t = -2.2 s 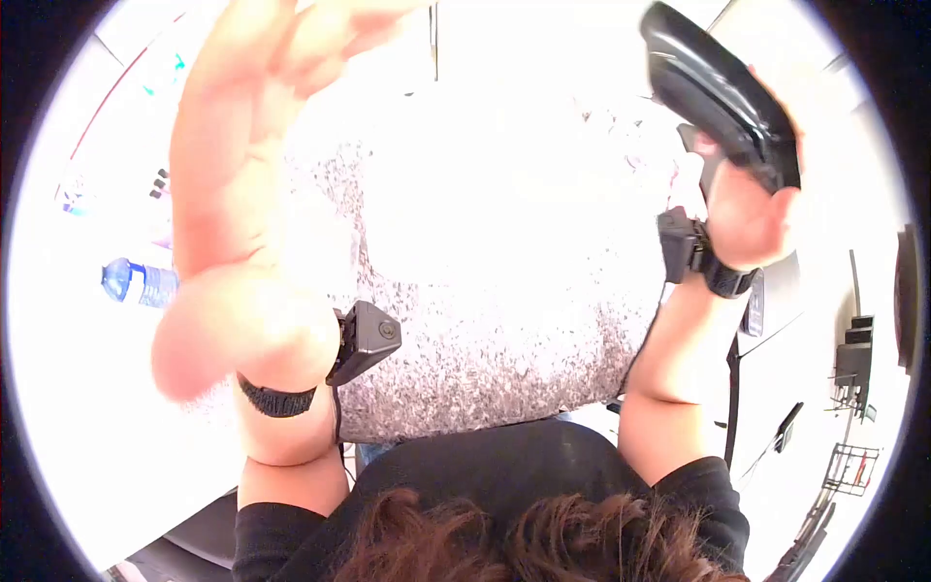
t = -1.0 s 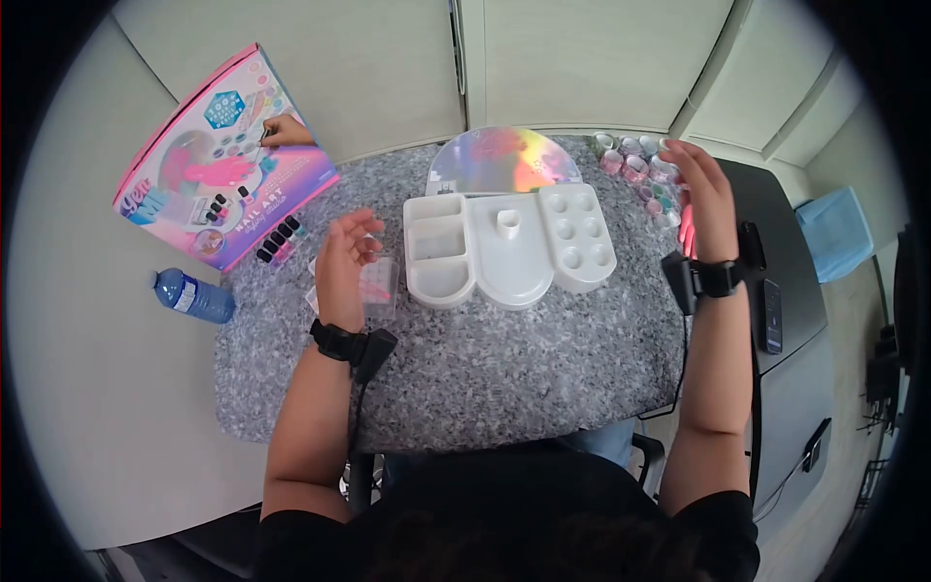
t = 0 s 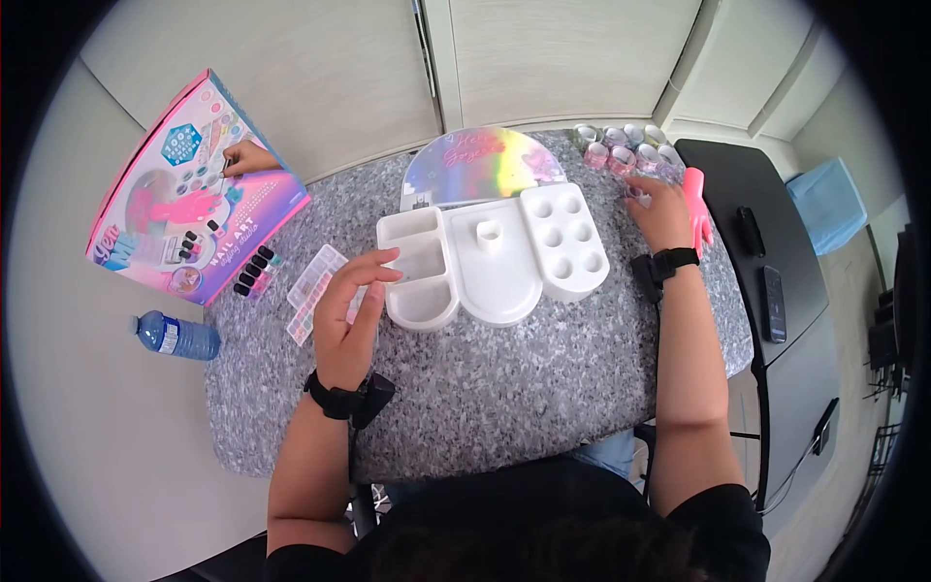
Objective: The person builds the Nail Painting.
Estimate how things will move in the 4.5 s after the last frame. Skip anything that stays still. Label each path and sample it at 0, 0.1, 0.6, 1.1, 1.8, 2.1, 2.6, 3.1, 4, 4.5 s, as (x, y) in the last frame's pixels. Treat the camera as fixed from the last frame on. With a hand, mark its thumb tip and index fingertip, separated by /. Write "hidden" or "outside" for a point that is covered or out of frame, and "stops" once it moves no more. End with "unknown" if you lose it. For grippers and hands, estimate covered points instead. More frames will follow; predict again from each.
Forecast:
white organizer base: (492, 258) (493, 256) (494, 256) (494, 256) (494, 256) (494, 256) (494, 256) (511, 263) (517, 259) (517, 259)
purple glitter pot: (636, 194) (634, 195) (554, 203) (543, 198) (560, 201) stops
green glitter pot: (645, 180) (645, 180) (645, 180) (645, 180) (596, 189) (575, 194) (583, 195) stops
pink glitter pot: (641, 199) (641, 199) (641, 199) (641, 199) hidden hidden hidden (648, 205) (565, 230) (567, 230)
left hand: (377, 282)/(392, 272) (384, 280)/(397, 270) (399, 290)/(414, 274) (400, 291)/(414, 275) (404, 289)/(410, 278) (407, 289)/(412, 276) (407, 291)/(414, 277) (408, 298)/(408, 255) (413, 295)/(417, 257) (415, 296)/(419, 259)
right hand: (631, 198)/(630, 178) (628, 197)/(628, 177) (556, 205)/(554, 184) (544, 210)/(544, 190) (609, 178)/(611, 162) (576, 207)/(569, 186) (645, 200)/(644, 181) (649, 209)/(652, 194) (576, 235)/(571, 226) (626, 192)/(627, 175)

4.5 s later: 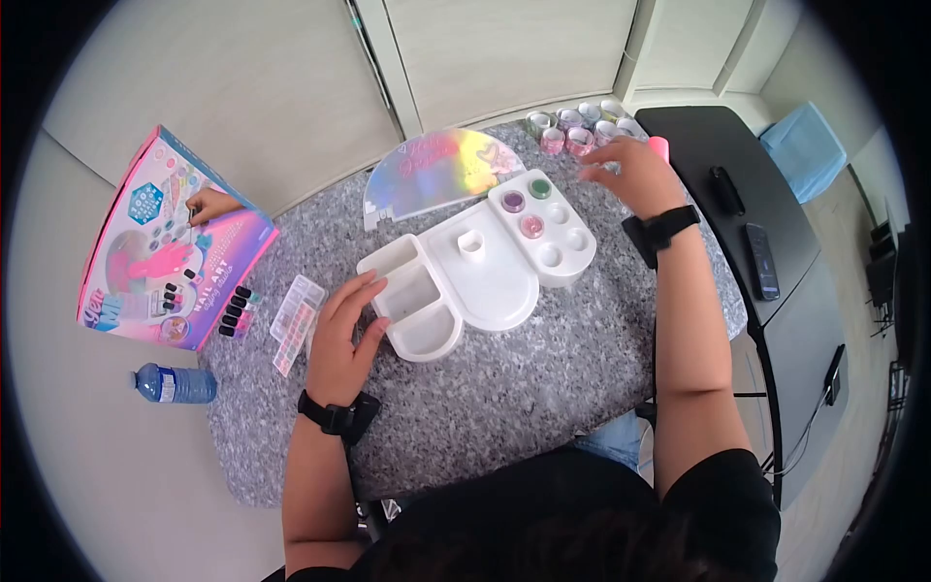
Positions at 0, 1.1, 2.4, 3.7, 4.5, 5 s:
silver glitter pot: (625, 194) (625, 194) (553, 247) (546, 261) stops
white glitter pot: (634, 184) (634, 184) (634, 184) (616, 196) (576, 253) (554, 272)
left hand: (384, 318)/(382, 281) (387, 317)/(383, 278) (388, 319)/(383, 279) (388, 320)/(383, 279) (377, 316)/(370, 276) (230, 324)/(204, 320)
right hand: (586, 175)/(585, 157) (623, 195)/(622, 169) (557, 258)/(540, 229) (623, 197)/(626, 181) (582, 260)/(582, 235) (545, 221)/(558, 211)

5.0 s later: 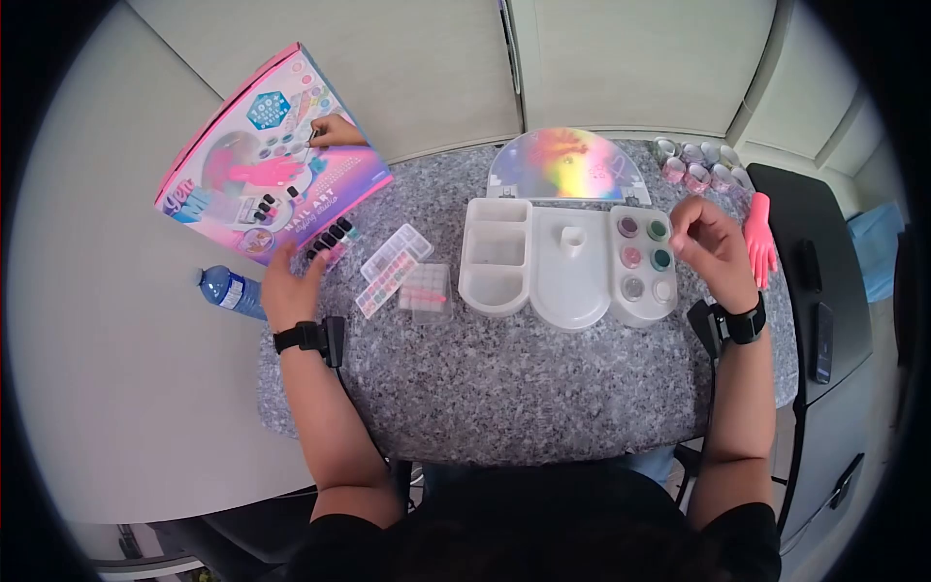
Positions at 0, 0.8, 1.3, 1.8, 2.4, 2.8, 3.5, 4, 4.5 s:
purple nail polish bottle: (313, 258) (362, 245) (464, 273) (470, 272) (460, 283) stops
magenta nail polish bottle: (323, 250) (323, 250) (323, 250) (323, 250) (311, 259) (407, 238) (497, 277) (475, 282) (475, 282)
pink nail polish bottle: (332, 243) (332, 243) (332, 243) (332, 243) (332, 243) (332, 242) (332, 240) (316, 229) (493, 287)
left hand: (319, 252)/(292, 241) (353, 244)/(343, 229) (453, 279)/(452, 261) (471, 280)/(460, 254) (321, 245)/(308, 243) (392, 232)/(379, 211) (337, 240)/(310, 227) (327, 235)/(313, 233) (486, 299)/(479, 263)
right hand: (666, 241)/(678, 235) (582, 319)/(574, 257) (581, 317)/(577, 260) (580, 317)/(575, 261) (586, 302)/(580, 250) (516, 283)/(498, 225) (500, 291)/(501, 267) (497, 280)/(488, 239) (500, 295)/(498, 273)

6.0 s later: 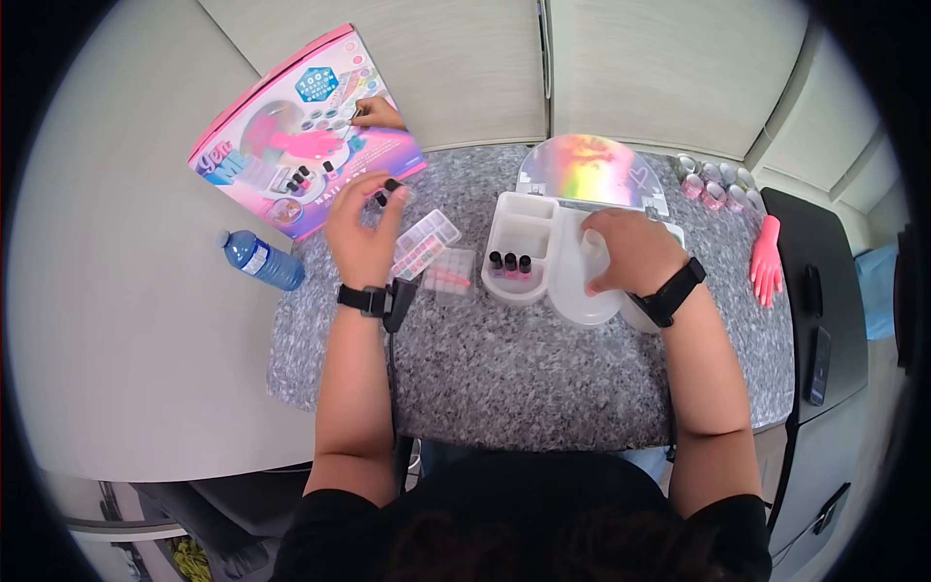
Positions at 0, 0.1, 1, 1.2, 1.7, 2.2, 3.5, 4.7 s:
pale nail polish bottle: (394, 189) (441, 209) (535, 260) (541, 261) (536, 260) (535, 266) (536, 287) (538, 285)
teal nail polish bottle: (383, 201) (382, 202) (380, 210) (391, 213) (503, 276) (507, 274) (514, 297) (514, 297)
white false-nail tray: (428, 233) (428, 233) (428, 233) (428, 233) hidden hidden (437, 241) (444, 221)
left hand: (402, 188)/(388, 176) (439, 211)/(427, 192) (396, 204)/(395, 197) (405, 202)/(399, 196) (498, 288)/(504, 265) (504, 285)/(505, 262) (425, 254)/(418, 222) (428, 218)/(423, 186)
right hand: (596, 292)/(593, 235) (583, 269)/(584, 215) (530, 273)/(539, 252) (535, 276)/(544, 255) (540, 269)/(541, 254) (538, 273)/(541, 257) (532, 314)/(539, 279) (506, 285)/(504, 246)

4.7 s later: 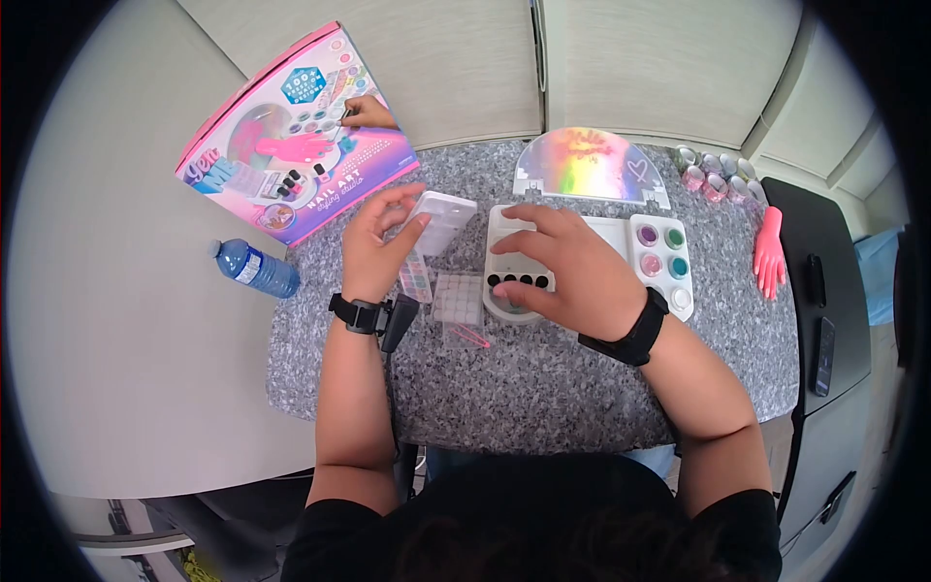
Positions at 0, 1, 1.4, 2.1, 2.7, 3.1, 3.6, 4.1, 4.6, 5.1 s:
white false-nail tray: (441, 223) (525, 193) (507, 187) stops
colorful nail sticker strip: (415, 276) (437, 286) (440, 282) (367, 323) (367, 323) (367, 323) (367, 323) (367, 323) (367, 323) (389, 324)
square sheet of nail tabs: (458, 297) (458, 297) (458, 297) (441, 305) (429, 301) (520, 199) (515, 209) stops
clear plastic sheet: (463, 329) (463, 329) (463, 329) (427, 267) (413, 268) (417, 269) (428, 271) (453, 213) (510, 207) (508, 210)
left hand: (424, 219)/(418, 186) (434, 284)/(428, 252) (455, 307)/(451, 269) (420, 254)/(420, 236) (403, 204)/(394, 196) (432, 272)/(422, 229) (438, 282)/(438, 230) (433, 220)/(425, 188) (411, 260)/(396, 233) (401, 312)/(395, 285)
right hand: (508, 288)/(505, 246) (548, 232)/(537, 196) (535, 251)/(529, 198) (460, 339)/(453, 325) (449, 300)/(446, 295) (544, 196)/(539, 181) (507, 214)/(497, 196) (485, 222)/(488, 188) (538, 201)/(530, 186) (512, 220)/(502, 195)

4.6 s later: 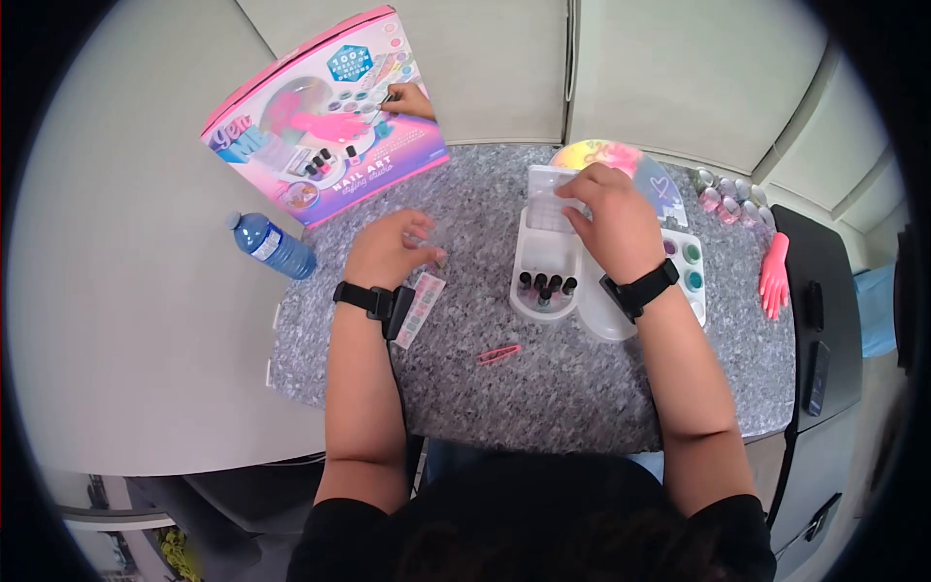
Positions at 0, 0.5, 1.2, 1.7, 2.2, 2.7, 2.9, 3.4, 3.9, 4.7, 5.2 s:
colorful nail sticker strip: (419, 310) (429, 311) (530, 227) (561, 210) (549, 217) (554, 216) (554, 216) hidden hidden hidden hidden
pink tweezers: (500, 354) (500, 354) (500, 354) (500, 354) (500, 354) (494, 335) (491, 327) (513, 238) (519, 245) (520, 243) (540, 228)
left hand: (438, 252)/(424, 224) (420, 304)/(417, 276) (495, 239)/(478, 223) (449, 265)/(439, 239) (450, 259)/(441, 248) (461, 208)/(459, 211) (464, 212)/(463, 210) (495, 248)/(505, 230) (500, 256)/(506, 182) (506, 258)/(517, 188) (517, 257)/(515, 185)
right hand: (573, 206)/(567, 191) (551, 221)/(544, 195) (533, 247)/(530, 219) (557, 211)/(564, 206) (552, 227)/(562, 207) (504, 353)/(500, 343) (512, 329)/(512, 314) (524, 253)/(518, 235) (523, 246)/(517, 233) (522, 242)/(521, 232) (544, 219)/(548, 213)

